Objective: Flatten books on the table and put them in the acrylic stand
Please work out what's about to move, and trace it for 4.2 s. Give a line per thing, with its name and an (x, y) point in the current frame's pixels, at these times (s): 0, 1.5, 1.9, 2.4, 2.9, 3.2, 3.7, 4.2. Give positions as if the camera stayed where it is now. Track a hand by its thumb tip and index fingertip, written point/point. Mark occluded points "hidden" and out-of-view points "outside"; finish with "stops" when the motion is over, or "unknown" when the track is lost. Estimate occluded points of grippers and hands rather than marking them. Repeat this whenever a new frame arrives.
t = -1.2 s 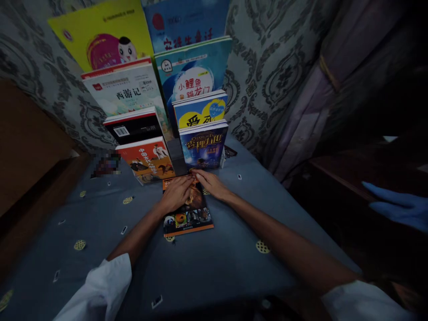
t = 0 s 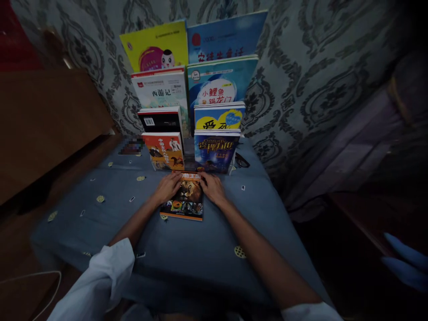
left hand: (181, 183)/(185, 176) (175, 179)/(179, 174) (171, 189)/(176, 184) (160, 211)/(168, 207) (172, 220)/(182, 214) (183, 213)/(191, 208) (175, 182)/(178, 175) (175, 183)/(177, 175)
right hand: (201, 180)/(196, 174) (192, 220)/(191, 201) (193, 218)/(191, 202) (192, 218)/(191, 202) (194, 218)/(192, 201) (194, 219)/(192, 201) (178, 191)/(177, 181) (197, 183)/(196, 174)

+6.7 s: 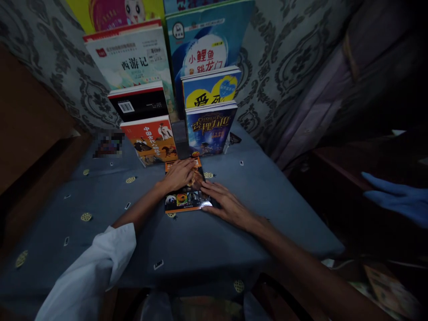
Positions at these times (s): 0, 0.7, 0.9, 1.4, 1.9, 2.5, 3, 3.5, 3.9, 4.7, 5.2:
animal book with lion cover and orange title band: (186, 185) (187, 183) (186, 183) (185, 185) (186, 184) (184, 184) (186, 186) (185, 190) (181, 182) (177, 195) (170, 193)
left hand: (193, 171)/(198, 163) (199, 200)/(211, 195) (199, 212)/(213, 206) (172, 183)/(175, 172) (171, 231)/(178, 212) (169, 223)/(181, 212) (172, 180)/(174, 173) (171, 175)/(171, 168) (161, 166)/(166, 159) (152, 193)/(164, 193) (145, 191)/(154, 193)
right hand: (202, 209)/(196, 189) (202, 207)/(203, 176) (203, 207)/(201, 180) (201, 208)/(197, 188) (201, 207)/(197, 188) (190, 218)/(185, 194) (194, 184)/(189, 177) (197, 181)/(193, 168) (199, 170)/(193, 161) (196, 193)/(190, 184) (189, 190)/(181, 177)

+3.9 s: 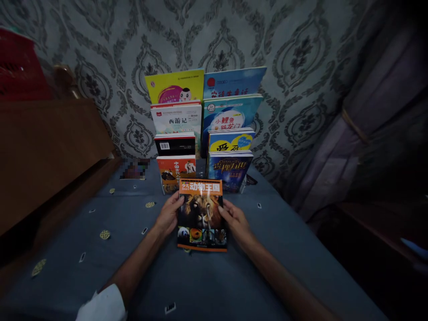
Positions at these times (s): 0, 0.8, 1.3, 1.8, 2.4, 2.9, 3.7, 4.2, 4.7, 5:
animal book with lion cover and orange title band: (201, 214) (200, 227) (194, 223) (180, 197) (179, 164) (182, 169) (179, 176) stops
left hand: (187, 196)/(189, 190) (182, 219)/(188, 222) (176, 216)/(180, 220) (163, 204)/(166, 199) (163, 169)/(170, 158) (164, 171)/(169, 163) (163, 170)/(163, 164) (161, 168)/(163, 165) stops
right hand: (218, 205)/(213, 196) (217, 228)/(212, 218) (209, 224)/(204, 209) (198, 205)/(194, 197) (193, 168)/(189, 160) (194, 173)/(190, 166) (194, 176)/(193, 172) stops

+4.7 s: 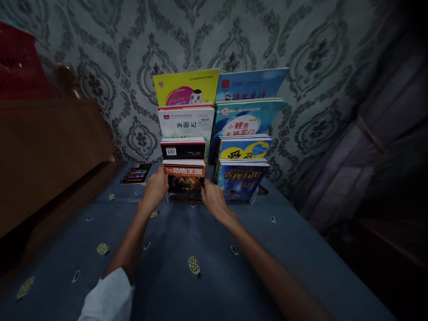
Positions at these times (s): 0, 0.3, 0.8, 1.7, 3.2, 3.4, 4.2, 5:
black book with barcode and colorful thumbnails: (136, 174) (136, 174) (136, 174) (136, 174) (137, 172) (136, 173) (133, 209) (141, 236)
left hand: (165, 175)/(165, 173) (165, 174)/(166, 174) (165, 174)/(167, 175) (165, 178)/(167, 180) (147, 183)/(146, 180) (146, 182)/(145, 181) (142, 219)/(142, 220) (146, 216)/(147, 205)
right hand: (204, 188)/(201, 185) (204, 186)/(201, 182) (207, 187)/(200, 182) (206, 188)/(200, 180) (194, 223)/(186, 224) stops

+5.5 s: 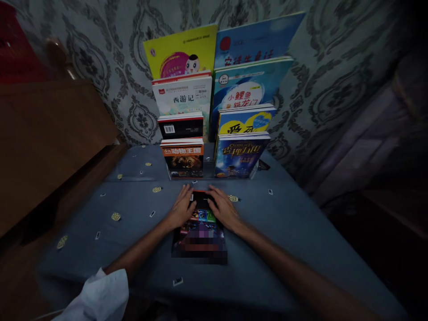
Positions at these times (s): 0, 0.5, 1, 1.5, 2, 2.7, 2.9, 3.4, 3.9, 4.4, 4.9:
black book with barcode and colorful thumbnails: (201, 223) (200, 222) (201, 217) (204, 210) stops
left hand: (195, 202)/(194, 189) (140, 186)/(138, 181) (185, 207)/(188, 199) (192, 196)/(192, 188) (192, 195)/(193, 186) (204, 195)/(205, 186) (194, 192)/(194, 182) (193, 192)/(192, 182) (204, 194)/(210, 185) (215, 224)/(227, 218) (199, 201)/(207, 195)
right hand: (209, 199)/(203, 193) (212, 201)/(207, 195) (214, 200)/(208, 197) (206, 196)/(198, 189) (200, 191)/(198, 181) (208, 190)/(207, 180) (209, 190)/(205, 181) (212, 193)/(209, 183) (219, 184)/(212, 177) (216, 188)/(212, 180) (213, 192)/(211, 181)

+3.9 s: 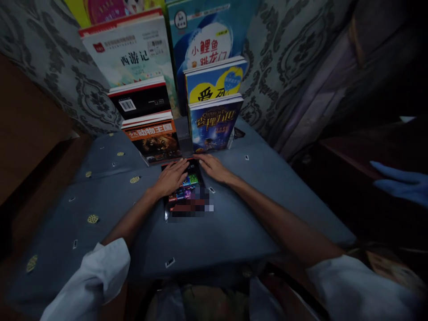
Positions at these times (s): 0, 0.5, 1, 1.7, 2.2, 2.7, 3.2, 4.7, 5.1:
left hand: (185, 174)/(189, 163) (199, 201)/(210, 192) (179, 182)/(187, 174) (157, 170)/(164, 162) (157, 172)/(166, 165) (170, 178)/(174, 168) (192, 173)/(196, 162) (212, 223)/(215, 192) (207, 216)/(218, 207)
right hand: (198, 160)/(190, 155) (195, 165)/(191, 157) (193, 170)/(191, 159) (165, 179)/(160, 175) (167, 221)/(158, 217) (171, 221)/(159, 217) (170, 221)/(160, 217) (196, 166)/(188, 158) (195, 171)/(189, 161)

